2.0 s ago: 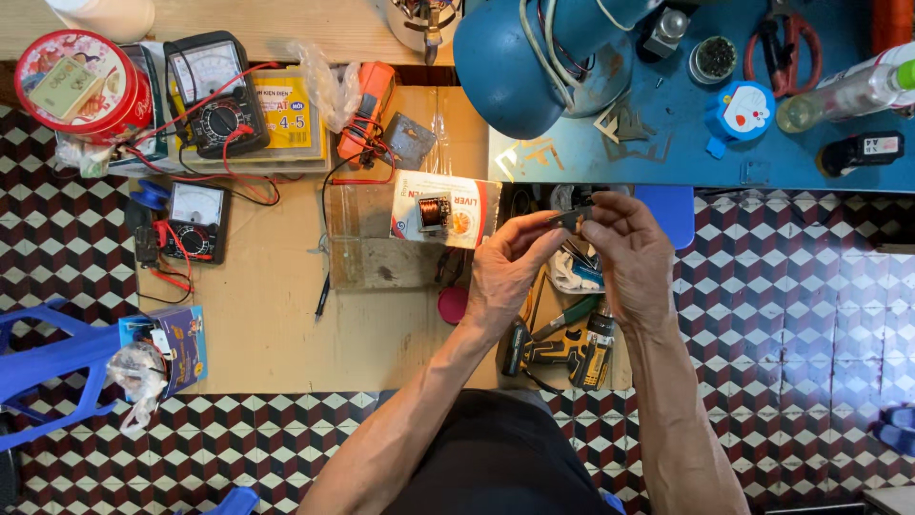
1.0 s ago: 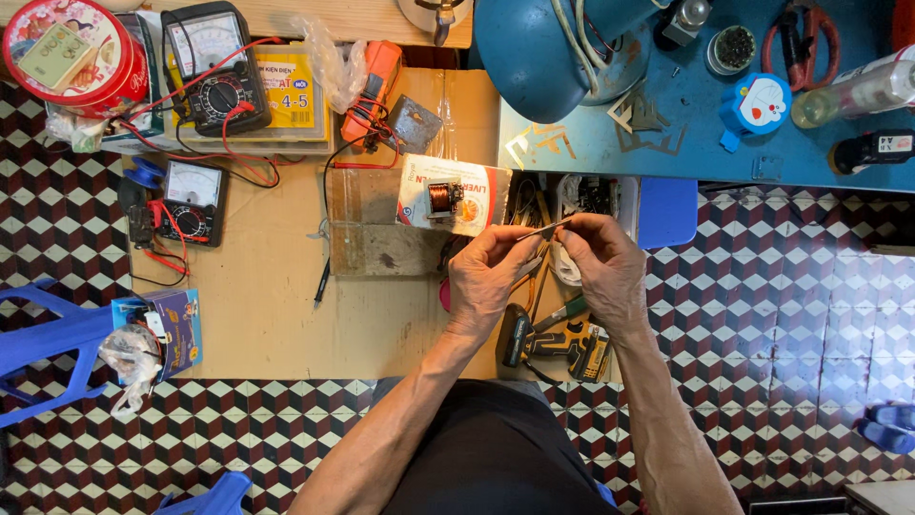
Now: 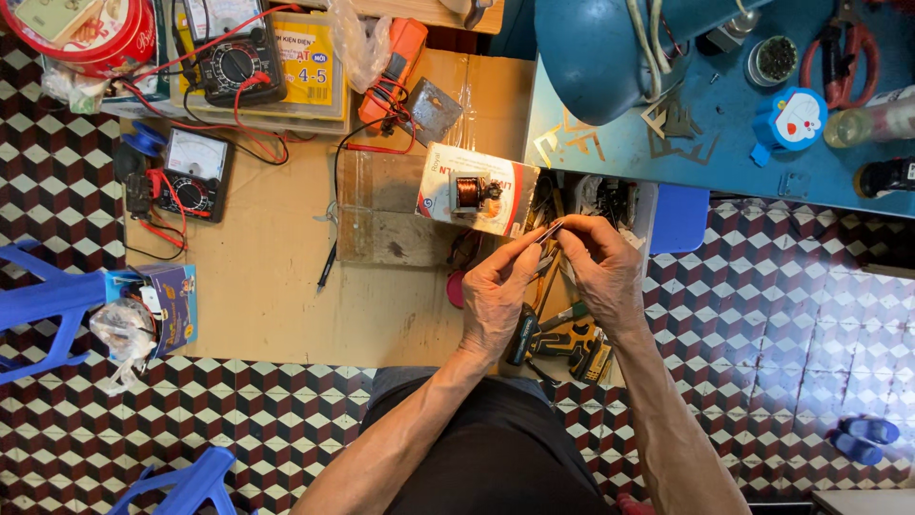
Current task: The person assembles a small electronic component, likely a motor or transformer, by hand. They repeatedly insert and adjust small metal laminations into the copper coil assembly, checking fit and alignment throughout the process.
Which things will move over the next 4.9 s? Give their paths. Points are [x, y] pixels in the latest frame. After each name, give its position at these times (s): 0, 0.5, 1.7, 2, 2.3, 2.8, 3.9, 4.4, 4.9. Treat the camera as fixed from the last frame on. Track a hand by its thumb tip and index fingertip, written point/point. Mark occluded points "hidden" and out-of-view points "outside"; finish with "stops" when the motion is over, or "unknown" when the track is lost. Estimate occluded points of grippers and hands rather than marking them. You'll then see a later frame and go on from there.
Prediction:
thin metal lamination: [550, 232] [549, 230] [508, 271] [493, 274] [469, 266] [445, 260] [419, 245] [446, 198] [457, 193]
left hand: [536, 252]/[539, 230] [539, 253]/[543, 230] [489, 269]/[510, 271] [472, 271]/[492, 271] [454, 272]/[463, 271] [428, 261]/[443, 260] [399, 244]/[416, 245] [416, 189]/[426, 189] [437, 183]/[444, 179]
right hand: [564, 236]/[562, 224] [554, 228]/[554, 214] [526, 273]/[526, 259] [508, 277]/[508, 263] [480, 276]/[478, 261] [455, 265]/[452, 249] [452, 275]/[426, 252] [503, 228]/[516, 189] [473, 217]/[493, 150]

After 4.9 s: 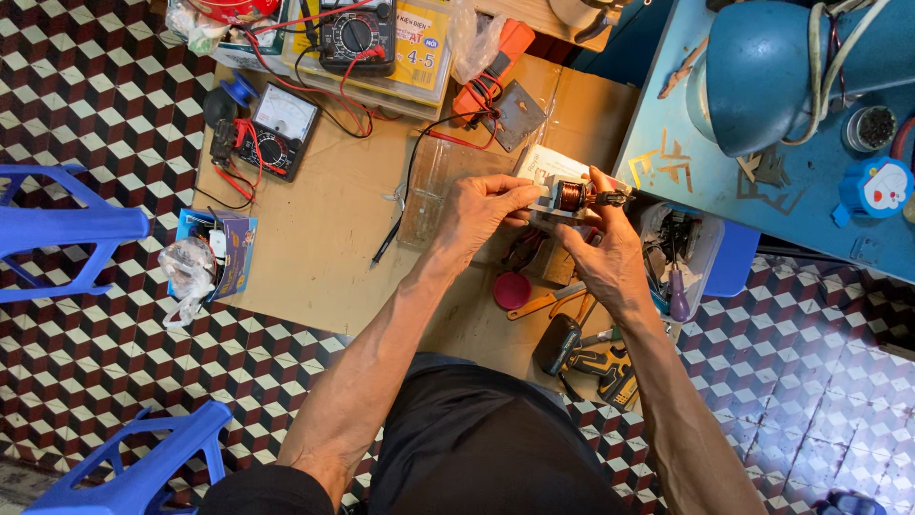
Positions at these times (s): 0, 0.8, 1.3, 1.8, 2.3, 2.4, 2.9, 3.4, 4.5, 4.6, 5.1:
thin metal lamination: [548, 205] [549, 204] [554, 203] [565, 198] [560, 192] [561, 194] [556, 198] [554, 199] hidden hidden hidden
copper coil transformer assembly: [568, 196] [569, 197] [571, 196] [581, 203] [587, 208] [585, 209] [574, 205] [569, 202] [560, 197] stops
left hand: [533, 191]/[534, 188] [539, 195]/[539, 193] [544, 193]/[544, 194] [559, 200]/[558, 201] [561, 199]/[561, 206] [560, 200]/[560, 205] [551, 200]/[549, 204] [546, 198]/[542, 197] [530, 199]/[529, 181] stops
right hand: [561, 231]/[594, 170] [564, 226]/[588, 173] [567, 226]/[587, 176] [577, 235]/[600, 187] [581, 242]/[605, 195] [581, 243]/[604, 195] [571, 239]/[594, 192] [562, 228]/[594, 180] [545, 218]/[579, 181] stops

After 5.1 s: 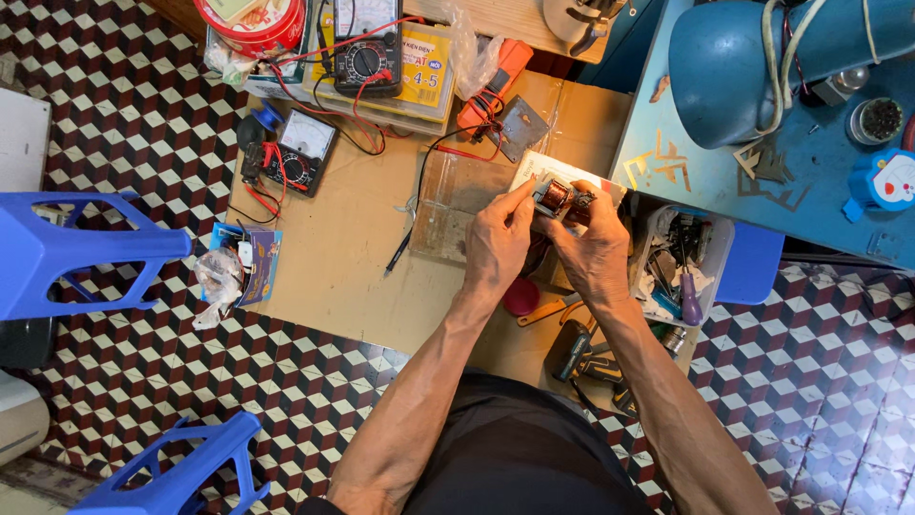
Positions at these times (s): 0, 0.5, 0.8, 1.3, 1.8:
copper coil transformer assembly: [555, 197] [575, 213] [591, 222] [570, 219] [576, 222]
left hand: [527, 198]/[528, 180] [587, 253]/[570, 187] [603, 252]/[600, 202] [590, 232]/[570, 188] [592, 235]/[575, 192]
right hand: [544, 219]/[576, 183] [588, 244]/[598, 197] [599, 253]/[605, 203] [617, 221]/[586, 206] [610, 220]/[581, 201]

